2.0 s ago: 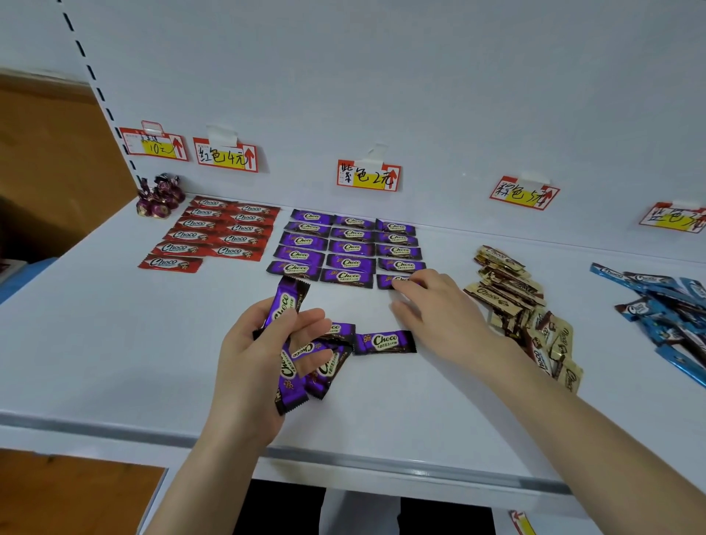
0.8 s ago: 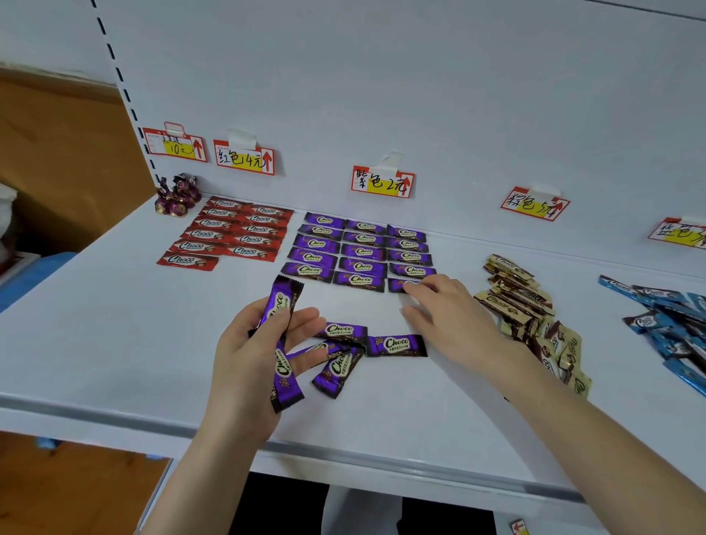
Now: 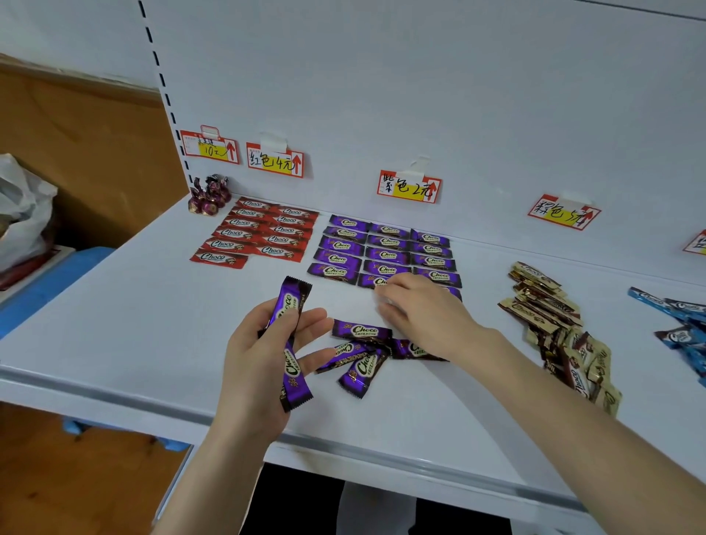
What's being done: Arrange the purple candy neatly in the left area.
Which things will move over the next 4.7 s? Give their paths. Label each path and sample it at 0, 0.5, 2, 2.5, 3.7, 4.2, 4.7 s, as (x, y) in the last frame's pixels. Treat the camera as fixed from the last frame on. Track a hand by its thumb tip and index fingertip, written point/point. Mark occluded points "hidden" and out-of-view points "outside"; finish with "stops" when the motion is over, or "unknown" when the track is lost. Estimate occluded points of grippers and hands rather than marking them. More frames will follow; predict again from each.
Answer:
purple Choco candy bar: (287, 308) (283, 308) (332, 296) (323, 287) stops
purple Choco candy bar: (291, 373) (288, 372) (259, 378) (246, 375) (368, 313) (424, 324) (480, 298)
purple Choco candy bar: (362, 332) (362, 332) (362, 332) (362, 332) (362, 332) (362, 332) (379, 323)
left hand: (292, 303)/(300, 295) (288, 302)/(296, 294) (253, 305)/(272, 302) (235, 304)/(253, 299) (341, 283)/(356, 288) (378, 297)/(398, 294) (435, 343)/(378, 333)
right hand: (379, 299)/(371, 288) (379, 298)/(372, 286) (346, 287)/(344, 282) (319, 295)/(318, 291) (375, 324)/(374, 322) (413, 323)/(418, 313) (486, 288)/(487, 279)

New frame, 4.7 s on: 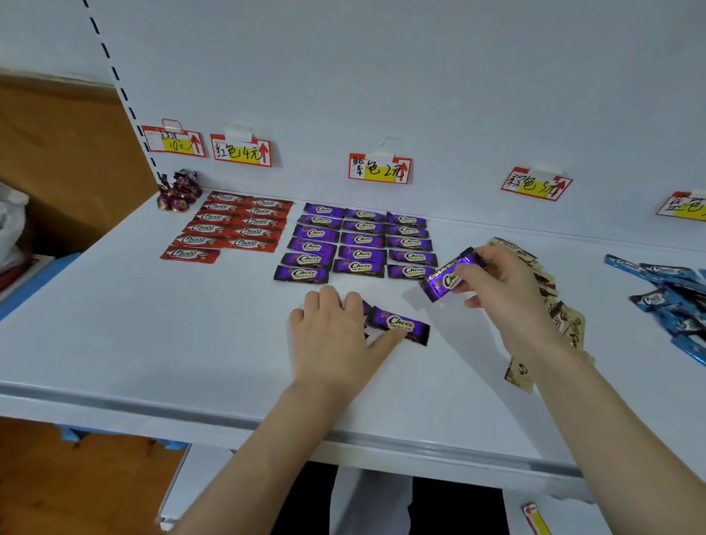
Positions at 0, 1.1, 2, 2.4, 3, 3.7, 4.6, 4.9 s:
purple Choco candy bar: (452, 275) (370, 291) (353, 283) stops
purple Choco candy bar: (399, 325) (362, 365) (363, 362) (361, 361) (332, 332) (421, 305) (415, 286) (414, 286)
purple Choco candy bar: (355, 308) (336, 343) (340, 346) (340, 345) (343, 345) (346, 344) (344, 333) (340, 326)
purple Choco candy bar: hidden hidden hidden hidden hidden (336, 368) (316, 372) (312, 371)
purple Choco candy bar: hidden hidden hidden hidden hidden (316, 323) (288, 335) (283, 330)
left hand: (407, 322)/(352, 317) (364, 343)/(326, 324) (356, 365)/(329, 348) (352, 366)/(334, 340) (310, 311)/(306, 315) (355, 304)/(366, 311) (335, 328)/(340, 318) (330, 319)/(333, 308)
right hand: (457, 264)/(458, 256) (378, 282)/(383, 275) (358, 293)/(353, 292) (358, 290)/(351, 286) (360, 285)/(353, 279) (419, 294)/(413, 291) (408, 306)/(406, 292) (408, 306)/(405, 292)

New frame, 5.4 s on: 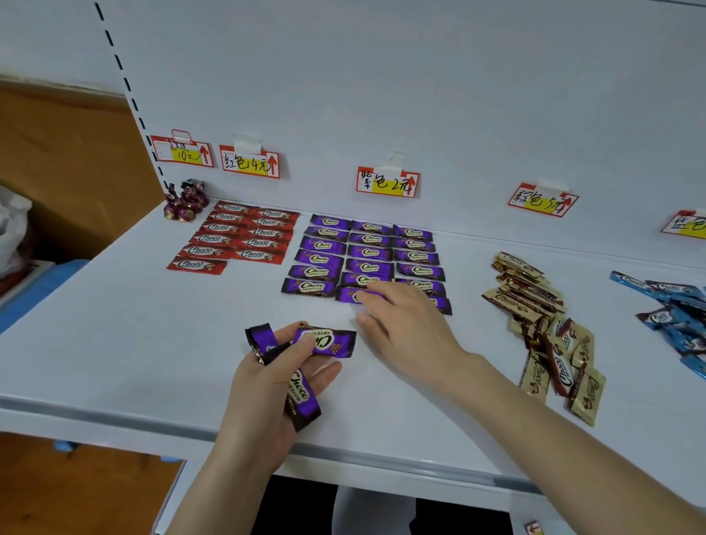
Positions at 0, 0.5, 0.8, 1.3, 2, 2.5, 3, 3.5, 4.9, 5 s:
right hand: (361, 309)/(357, 292) (359, 311)/(353, 293) (359, 309)/(354, 293) (420, 288)/(421, 275) (417, 288)/(414, 288) (417, 292)/(423, 313) (428, 278)/(423, 278) (420, 279)/(416, 277) (375, 278)/(374, 264) (373, 288)/(372, 276)

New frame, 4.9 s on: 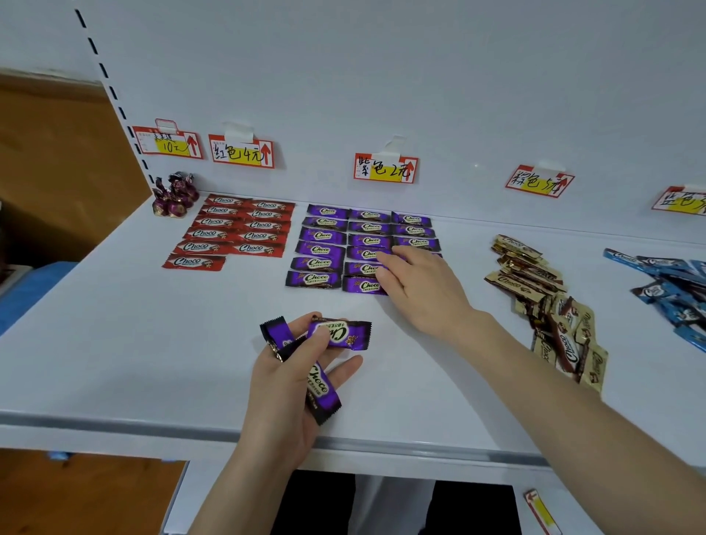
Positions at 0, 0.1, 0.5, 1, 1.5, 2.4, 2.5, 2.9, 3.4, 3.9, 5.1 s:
purple Choco candy bar: (339, 333) (338, 333) (339, 333) (340, 333) (339, 334) (336, 339) (331, 344) (317, 334) (326, 355) (346, 322) (306, 302)
purple Choco candy bar: (316, 384) (316, 384) (316, 384) (318, 384) (317, 385) (315, 391) (308, 399) (293, 406) (286, 426) (251, 436) (217, 401)
purple Choco candy bar: (281, 339) (281, 339) (281, 339) (281, 339) (281, 340) (278, 345) (270, 350) (243, 353) (245, 363) (218, 378) (172, 363)
left hand: (330, 329)/(325, 314) (328, 329)/(323, 314) (329, 328)/(324, 314) (330, 327)/(324, 314) (329, 328)/(324, 315) (326, 333)/(323, 322) (318, 337)/(315, 325) (311, 335)/(291, 315) (297, 346)/(296, 337) (266, 345)/(265, 358) (192, 330)/(213, 339)
right hand: (380, 267)/(377, 252) (379, 277)/(376, 264) (377, 279)/(373, 267) (398, 296)/(395, 280) (383, 306)/(385, 290) (388, 298)/(383, 284) (381, 296)/(373, 288) (345, 334)/(347, 321) (345, 354)/(340, 358) (344, 321)/(340, 315) (302, 324)/(304, 296)

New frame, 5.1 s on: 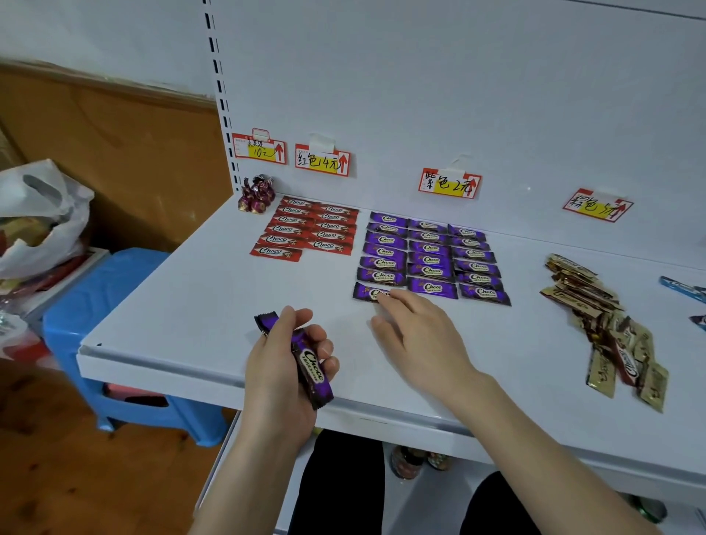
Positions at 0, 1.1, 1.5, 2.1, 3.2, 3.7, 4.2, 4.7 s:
purple Choco candy bar: (310, 367) (402, 322) (445, 327) (433, 303) stops
purple Choco candy bar: (275, 330) (334, 323) (340, 348) (344, 344) (466, 324) (512, 330) (494, 327) (486, 312)
left hand: (291, 305)/(309, 313) (357, 291)/(375, 294) (330, 302)/(367, 316) (332, 302)/(369, 310) (458, 328)/(466, 326) (457, 343)/(451, 319) (454, 361)/(433, 332) (455, 360)/(434, 332)
right hand: (376, 312)/(375, 289) (417, 328)/(414, 320) (454, 332)/(451, 317) (434, 317)/(432, 306) (471, 349)/(467, 341) (527, 325)/(532, 314) (502, 340)/(492, 329) (495, 327)/(485, 318)

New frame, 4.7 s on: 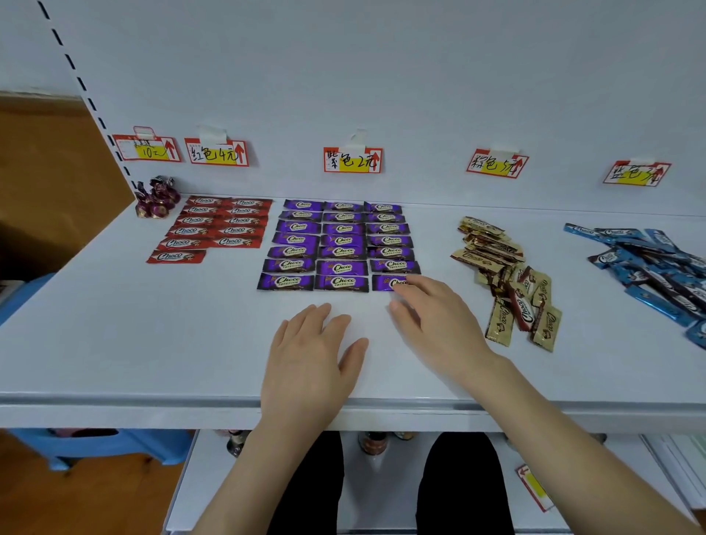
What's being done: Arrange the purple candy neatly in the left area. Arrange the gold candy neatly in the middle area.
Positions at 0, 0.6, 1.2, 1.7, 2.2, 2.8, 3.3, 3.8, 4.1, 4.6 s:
bunch of gold candy bars: (507, 277) (507, 277) (507, 277) (507, 277) (507, 277) (498, 284) (519, 302) (525, 304) (510, 292) (516, 292)
left hand: (359, 336)/(344, 311) (359, 333)/(344, 307) (344, 348)/(340, 349) (511, 304)/(500, 297) (499, 289)/(474, 278) (499, 280)/(453, 278) (531, 297)/(487, 278) (580, 338)/(491, 270) (542, 306)/(495, 275) (531, 303)/(509, 262)
right hand: (398, 297)/(392, 290) (397, 296)/(391, 291) (425, 309)/(423, 311) (659, 285)/(648, 294) (571, 254)/(560, 255) (474, 229)/(468, 237) (495, 266)/(476, 256) (523, 260)/(508, 259) (512, 262)/(492, 256) (513, 266)/(502, 267)

